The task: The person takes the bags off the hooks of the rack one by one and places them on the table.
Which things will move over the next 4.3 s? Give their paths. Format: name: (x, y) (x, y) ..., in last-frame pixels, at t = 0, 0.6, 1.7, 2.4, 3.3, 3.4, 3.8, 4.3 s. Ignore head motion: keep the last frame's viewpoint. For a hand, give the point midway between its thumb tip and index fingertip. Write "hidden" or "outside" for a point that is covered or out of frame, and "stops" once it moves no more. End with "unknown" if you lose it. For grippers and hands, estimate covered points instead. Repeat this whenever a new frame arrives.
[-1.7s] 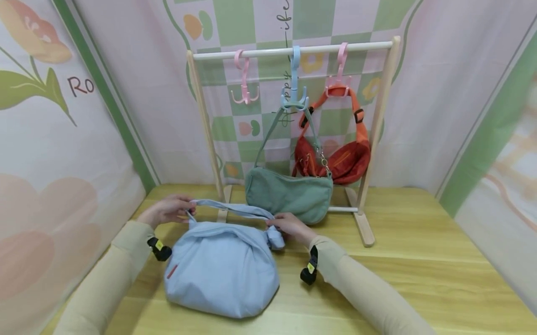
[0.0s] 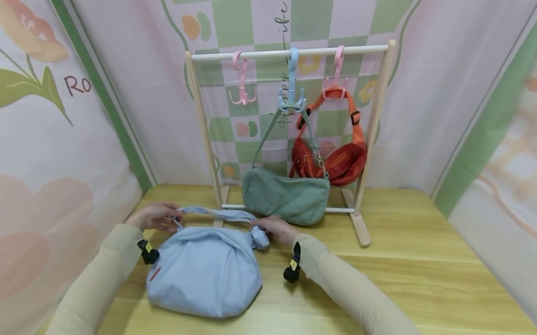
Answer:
left hand: (194, 215) (192, 221) (192, 225) (191, 226) (187, 215) (188, 212) (200, 202) (213, 193)
right hand: (262, 225) (263, 225) (264, 225) (264, 225) (270, 223) (272, 223) (277, 222) (286, 213)

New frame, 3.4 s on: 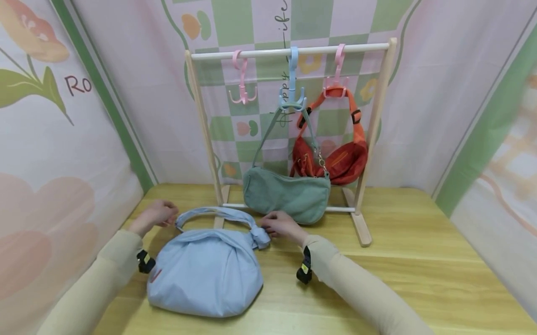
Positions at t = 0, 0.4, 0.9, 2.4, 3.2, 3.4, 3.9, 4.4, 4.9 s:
left hand: (189, 211) (201, 202) (214, 193) (243, 162) (256, 154) (258, 150) (263, 141) (268, 128) (268, 117)
right hand: (272, 223) (278, 221) (286, 212) (316, 186) (329, 172) (332, 168) (335, 163) (335, 158) (335, 155)

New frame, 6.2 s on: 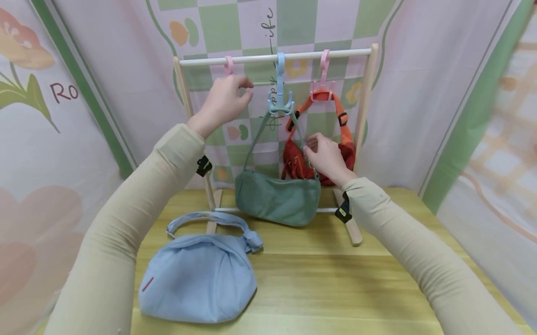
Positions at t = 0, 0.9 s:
left hand: (263, 89) (269, 65)

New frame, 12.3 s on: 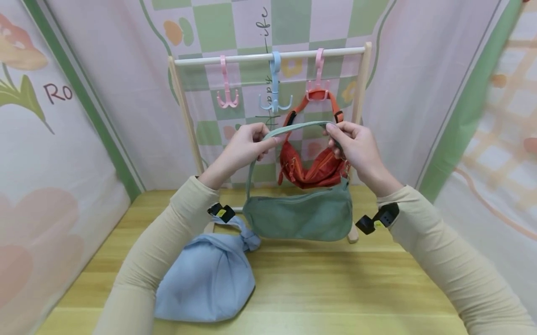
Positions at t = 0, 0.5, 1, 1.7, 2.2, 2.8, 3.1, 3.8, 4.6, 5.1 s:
left hand: (287, 142) (282, 143) (278, 145) (273, 153) (271, 154) (268, 153) (266, 151) (264, 153) (263, 157) (265, 162)
right hand: (336, 130) (340, 137) (341, 146) (346, 154) (352, 156) (353, 154) (352, 157) (360, 157) (367, 163) (374, 160)

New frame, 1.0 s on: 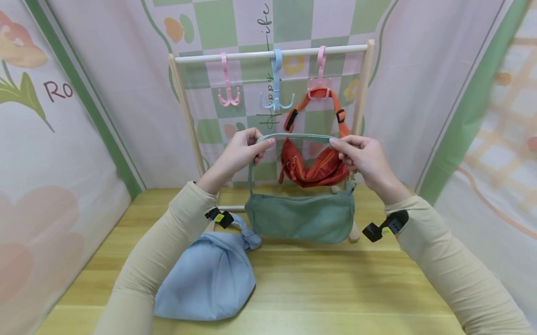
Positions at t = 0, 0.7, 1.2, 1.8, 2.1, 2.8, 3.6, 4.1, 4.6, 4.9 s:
left hand: (280, 144) (275, 151) (273, 152) (270, 152) (267, 150) (266, 151) (264, 156) (267, 161) stops
right hand: (343, 145) (348, 153) (354, 155) (355, 153) (354, 156) (362, 156) (369, 162) (376, 159) (380, 162) (375, 163)

